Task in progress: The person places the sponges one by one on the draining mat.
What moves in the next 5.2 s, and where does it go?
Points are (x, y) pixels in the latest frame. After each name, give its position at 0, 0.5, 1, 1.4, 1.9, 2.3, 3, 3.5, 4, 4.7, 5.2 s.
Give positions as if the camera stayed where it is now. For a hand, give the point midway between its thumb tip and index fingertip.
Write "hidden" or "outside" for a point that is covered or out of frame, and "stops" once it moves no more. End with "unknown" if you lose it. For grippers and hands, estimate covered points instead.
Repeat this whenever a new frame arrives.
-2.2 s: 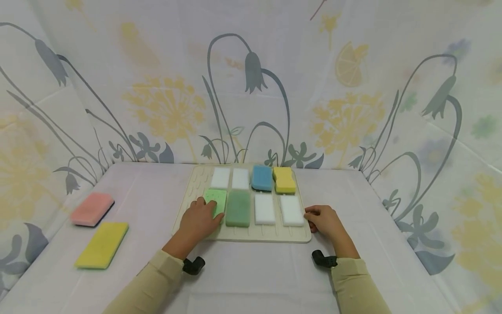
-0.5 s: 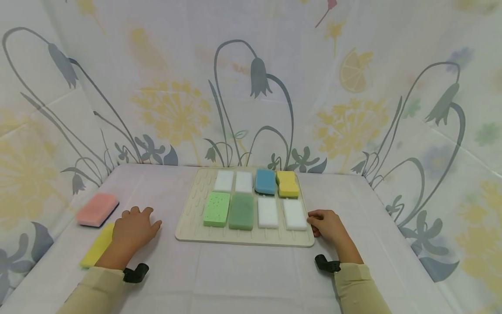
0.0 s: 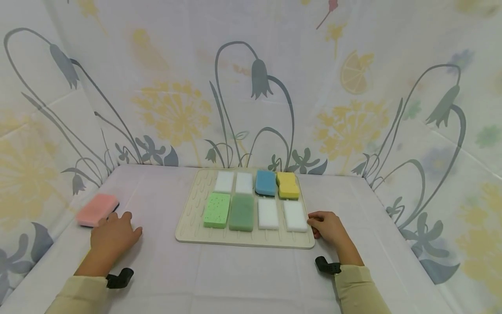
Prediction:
flat yellow sponge with green backing: (108, 245) (110, 245) (114, 243) (128, 234) (144, 219) (155, 208) (174, 196) (185, 188) (194, 183) (201, 181) (206, 181)
left hand: (137, 223) (129, 229) (129, 228) (138, 220) (153, 207) (164, 197) (181, 186) (191, 179) (199, 174) (208, 174) (213, 173)

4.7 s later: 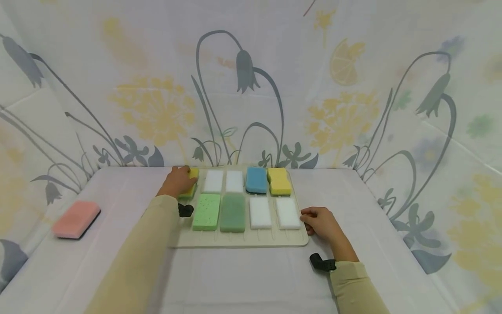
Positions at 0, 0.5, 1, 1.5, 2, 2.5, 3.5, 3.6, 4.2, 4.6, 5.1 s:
left hand: (195, 174) (202, 172) (203, 173) (201, 174) (190, 177) (171, 183) (123, 195) (118, 196) (89, 209) (88, 213) (88, 214)

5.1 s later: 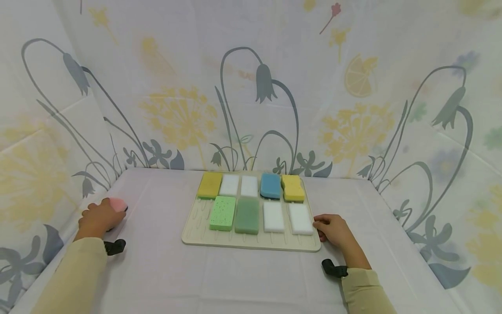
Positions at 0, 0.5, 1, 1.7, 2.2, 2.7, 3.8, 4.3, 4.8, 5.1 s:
pink sponge with dark backing: (108, 214) (112, 213) (125, 211) (144, 210) (158, 210) (171, 211) (195, 209) (199, 209) stops
left hand: (117, 209) (118, 208) (129, 204) (149, 203) (163, 203) (176, 204) (200, 202) (205, 202) stops

